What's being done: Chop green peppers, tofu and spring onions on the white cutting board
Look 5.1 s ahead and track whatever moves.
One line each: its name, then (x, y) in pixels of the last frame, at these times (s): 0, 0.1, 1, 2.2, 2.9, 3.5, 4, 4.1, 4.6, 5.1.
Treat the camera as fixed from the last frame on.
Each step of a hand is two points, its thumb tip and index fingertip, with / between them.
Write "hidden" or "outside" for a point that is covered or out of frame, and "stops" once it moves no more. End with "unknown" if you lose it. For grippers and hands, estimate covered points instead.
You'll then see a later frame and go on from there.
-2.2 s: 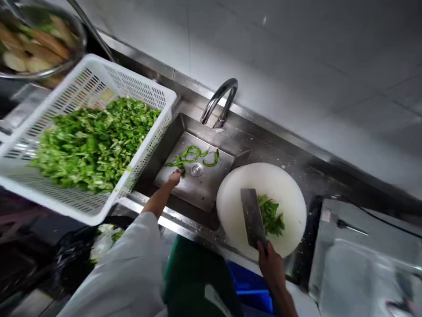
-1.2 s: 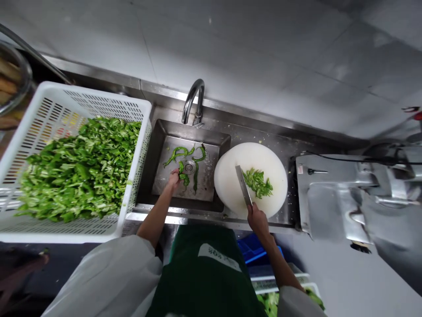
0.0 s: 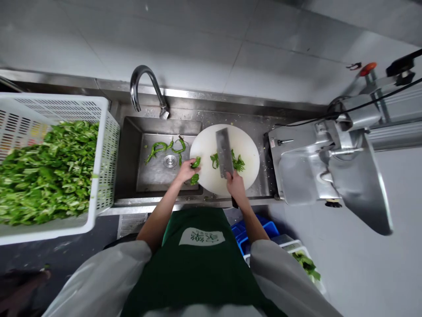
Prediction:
steel cleaver: (224, 152) (238, 158) (215, 170) (232, 162) (212, 154) (211, 157) (217, 165) (214, 162) (217, 161) (215, 159)
short green pepper: (196, 163) (209, 160) hidden (219, 164) (212, 165) (209, 164) (211, 166) (211, 166) (212, 167) (213, 164)
green pepper scrap: (194, 180) (200, 176) (111, 299) hidden hidden hidden hidden hidden hidden hidden
left hand: (200, 168)/(199, 163) (209, 168)/(210, 158) (116, 268)/(109, 284) (215, 169)/(217, 167) (212, 168)/(209, 167) (206, 170)/(208, 166) (211, 167)/(212, 167) (210, 167)/(212, 167) (211, 167)/(214, 167) (213, 164)/(215, 165)
right hand: (228, 173)/(228, 175) (240, 178)/(239, 180) (227, 184)/(228, 186) (243, 181)/(244, 183) (223, 173)/(222, 175) (222, 173)/(223, 174) (231, 182)/(231, 183) (228, 180)/(227, 181) (227, 176)/(228, 177) (227, 176)/(228, 177)

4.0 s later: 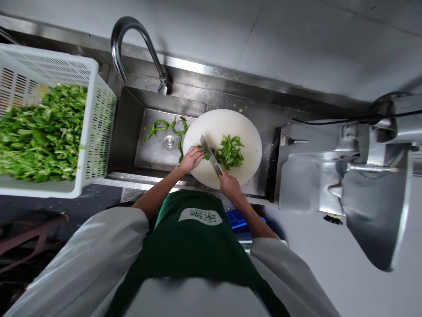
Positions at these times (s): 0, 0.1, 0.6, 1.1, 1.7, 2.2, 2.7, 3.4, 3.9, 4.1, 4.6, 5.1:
steel cleaver: (211, 155) (208, 151) (212, 150) (210, 147) (212, 149) (213, 167) (226, 165) (200, 154) (204, 150) (196, 150) (217, 153) (202, 148)
long slender green pepper: (181, 150) (181, 150) (181, 150) (181, 150) (181, 150) (179, 149) (167, 148) (183, 149) (133, 148) (145, 154) (202, 154) (195, 153)
left hand: (203, 156)/(205, 156) (203, 156)/(205, 156) (204, 156)/(208, 156) (207, 154)/(209, 155) (208, 154)/(211, 155) (177, 154)/(182, 154) (165, 147)/(166, 150) (180, 155)/(181, 153) (132, 158)/(131, 158) (152, 157)/(152, 154) (203, 156)/(205, 156) (199, 160)/(202, 161)
right hand: (221, 176)/(222, 176) (218, 173)/(219, 174) (219, 168)/(221, 170) (219, 168)/(220, 170) (221, 169)/(223, 171) (222, 183)/(224, 185) (229, 181)/(232, 183) (209, 173)/(211, 173) (210, 174)/(211, 172) (206, 173)/(207, 173) (224, 175)/(226, 175) (213, 170)/(214, 170)

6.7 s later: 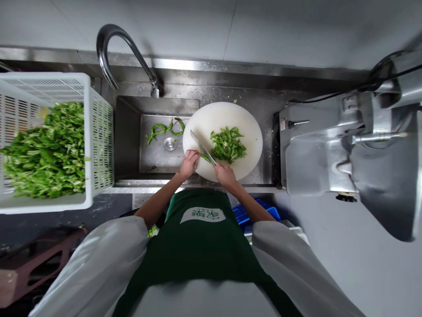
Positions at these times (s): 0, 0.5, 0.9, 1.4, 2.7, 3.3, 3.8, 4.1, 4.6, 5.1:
steel cleaver: (203, 148) (212, 147) (202, 147) (200, 148) (218, 161) (213, 156) (218, 152) (212, 146) (201, 142) (197, 143)
curved green pepper: (180, 131) (180, 131) (180, 131) (180, 131) (179, 129) (163, 144) (198, 153) (195, 155) (199, 154) (199, 152)
left hand: (199, 158)/(202, 157) (198, 157)/(200, 157) (197, 158)/(199, 158) (194, 157)/(196, 156) (177, 133)/(178, 133) (165, 143)/(168, 144) (203, 154)/(202, 151) (195, 158)/(194, 154) (199, 156)/(201, 157) (200, 154)/(204, 155)
right hand: (217, 168)/(218, 168) (223, 168)/(225, 168) (216, 166)/(217, 165) (213, 165)/(215, 165) (223, 174)/(225, 175) (223, 169)/(225, 172) (229, 168)/(231, 170) (225, 166)/(227, 167) (215, 161)/(217, 161) (212, 160)/(215, 160)

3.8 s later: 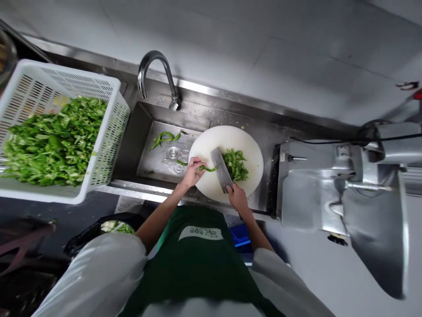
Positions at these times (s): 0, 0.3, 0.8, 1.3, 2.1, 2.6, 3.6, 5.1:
steel cleaver: (221, 169) (217, 163) (207, 157) (203, 157) (220, 176) (223, 169) (204, 167) (209, 166)
green pepper piece: hidden hidden (181, 163) (181, 163) (178, 163) (191, 161) (179, 168) (199, 169)
left hand: (207, 169)/(207, 165) (199, 171)/(198, 167) (202, 170)/(204, 171) (203, 168)/(207, 170) (182, 162)/(181, 163) (187, 166)/(185, 166) (177, 170)/(180, 168) (198, 173)/(203, 172)
right hand: (228, 187)/(230, 190) (226, 184)/(227, 186) (217, 177)/(218, 178) (215, 176)/(217, 177) (227, 192)/(226, 193) (229, 191)/(231, 193) (211, 189)/(213, 190) (221, 186)/(223, 188)

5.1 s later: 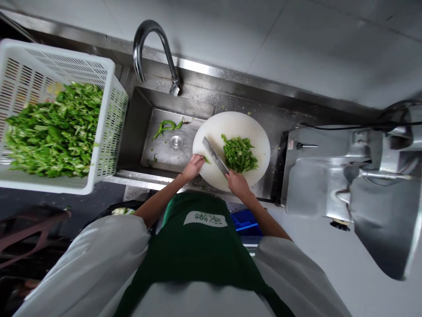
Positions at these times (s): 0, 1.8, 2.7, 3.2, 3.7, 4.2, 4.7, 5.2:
steel cleaver: (215, 156) (226, 163) (215, 157) (209, 160) (219, 157) (207, 152) (213, 153) (216, 148)
long wavy green pepper: (171, 128) (165, 136) (192, 156) (132, 153) (195, 152) (195, 154) (205, 159) (210, 158)
left hand: (204, 163)/(208, 162) (166, 146)/(168, 150) (182, 165)/(183, 163) (128, 167)/(127, 169) (186, 153)/(186, 150) (187, 156)/(185, 158) (197, 157)/(198, 161) (206, 155)/(206, 156)
right hand: (227, 176)/(229, 177) (232, 182)/(232, 185) (225, 177)/(227, 178) (219, 181)/(218, 181) (231, 180)/(233, 181) (220, 172)/(221, 174) stops

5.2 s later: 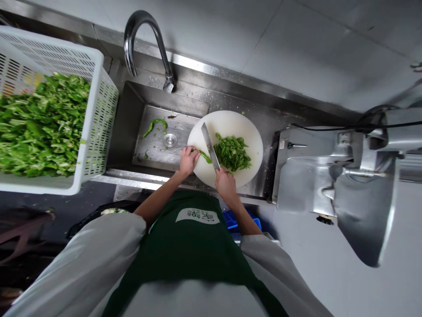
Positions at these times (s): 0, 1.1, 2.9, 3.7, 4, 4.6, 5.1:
steel cleaver: (210, 146) (204, 146) (222, 165) (208, 134) (209, 138) (198, 138) (196, 141)
long wavy green pepper: (204, 156) (206, 165) hidden hidden hidden hidden hidden
long hooked green pepper: (154, 122) (154, 122) hidden (192, 157) (186, 155) stops
left hand: (200, 154)/(200, 154) (193, 167)/(195, 167) unknown
right hand: (217, 170)/(217, 171) (211, 169)/(212, 171) (224, 185)/(222, 187) (207, 163)/(208, 158) (216, 160)/(217, 161) (206, 163)/(206, 162) (209, 164)/(210, 162)

